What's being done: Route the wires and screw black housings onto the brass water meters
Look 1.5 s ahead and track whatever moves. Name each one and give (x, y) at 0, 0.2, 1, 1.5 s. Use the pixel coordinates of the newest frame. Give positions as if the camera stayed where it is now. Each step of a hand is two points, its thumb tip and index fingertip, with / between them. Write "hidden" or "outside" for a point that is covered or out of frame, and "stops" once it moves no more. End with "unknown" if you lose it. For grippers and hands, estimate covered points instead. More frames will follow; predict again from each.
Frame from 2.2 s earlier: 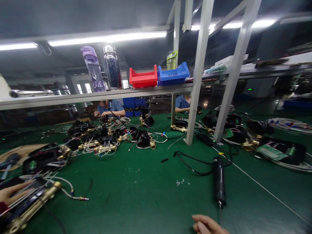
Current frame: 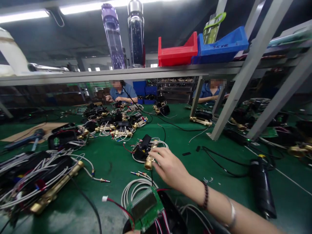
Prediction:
brass water meter with black housing and coiled cable: (148, 153) (145, 152) (155, 133) (155, 133)
brass water meter with open black housing: hidden hidden (151, 206) (147, 211)
green circuit board with LCD: hidden hidden (144, 183) (151, 196)
right hand: (155, 164)/(148, 155) (140, 159)/(135, 148) (146, 152)/(146, 158) (156, 192)/(153, 191)

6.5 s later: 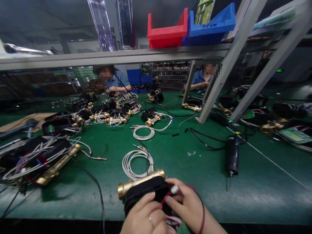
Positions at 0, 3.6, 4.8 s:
brass water meter with open black housing: (145, 192) (229, 187) (169, 187)
left hand: (166, 221)/(164, 225) (148, 159)/(153, 160) (158, 220)/(154, 176)
right hand: (164, 199)/(159, 185) (222, 184)/(200, 181) (179, 215)/(173, 206)

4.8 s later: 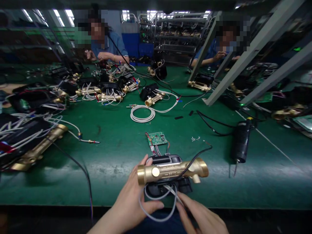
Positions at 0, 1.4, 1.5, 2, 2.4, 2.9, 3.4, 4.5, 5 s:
left hand: (156, 203)/(153, 163) (163, 198)/(158, 164) (162, 198)/(159, 164) (162, 198)/(157, 164) (162, 195)/(158, 165) (166, 199)/(157, 164) (166, 194)/(157, 163) (164, 192)/(160, 164) (164, 191)/(161, 167)

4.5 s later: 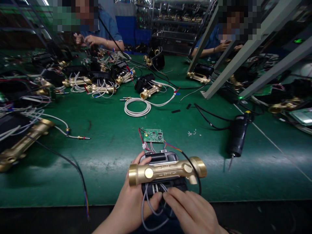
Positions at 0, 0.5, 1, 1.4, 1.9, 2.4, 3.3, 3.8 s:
small black cable clamp strip: (176, 111) (176, 111) (176, 111) (176, 111) (176, 111) (176, 111) (185, 126) (159, 189)
left hand: (157, 189)/(154, 162) (158, 188)/(155, 164) (158, 191)/(150, 162) (162, 193)/(156, 165) (162, 190)/(150, 160) (158, 190)/(148, 159) (149, 175)/(148, 157) (160, 186)/(147, 158)
right hand: (181, 208)/(165, 198) (176, 204)/(162, 194) (175, 200)/(162, 193) (180, 209)/(164, 199) (179, 199)/(163, 192) (216, 188)/(203, 199) (184, 130)/(181, 121) (178, 209)/(163, 193)

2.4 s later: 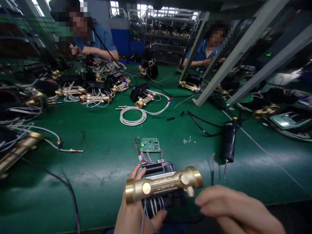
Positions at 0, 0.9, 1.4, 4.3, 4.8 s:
black electric screwdriver: (228, 142) (228, 142) (228, 142) hidden (253, 222)
small black cable clamp strip: (171, 119) (180, 135) (157, 205) hidden hidden
left hand: (156, 204)/(145, 171) (147, 187)/(145, 168) (159, 199)/(144, 170) unknown
right hand: (213, 199)/(202, 213) (180, 138)/(176, 129) (178, 226)/(162, 208) unknown

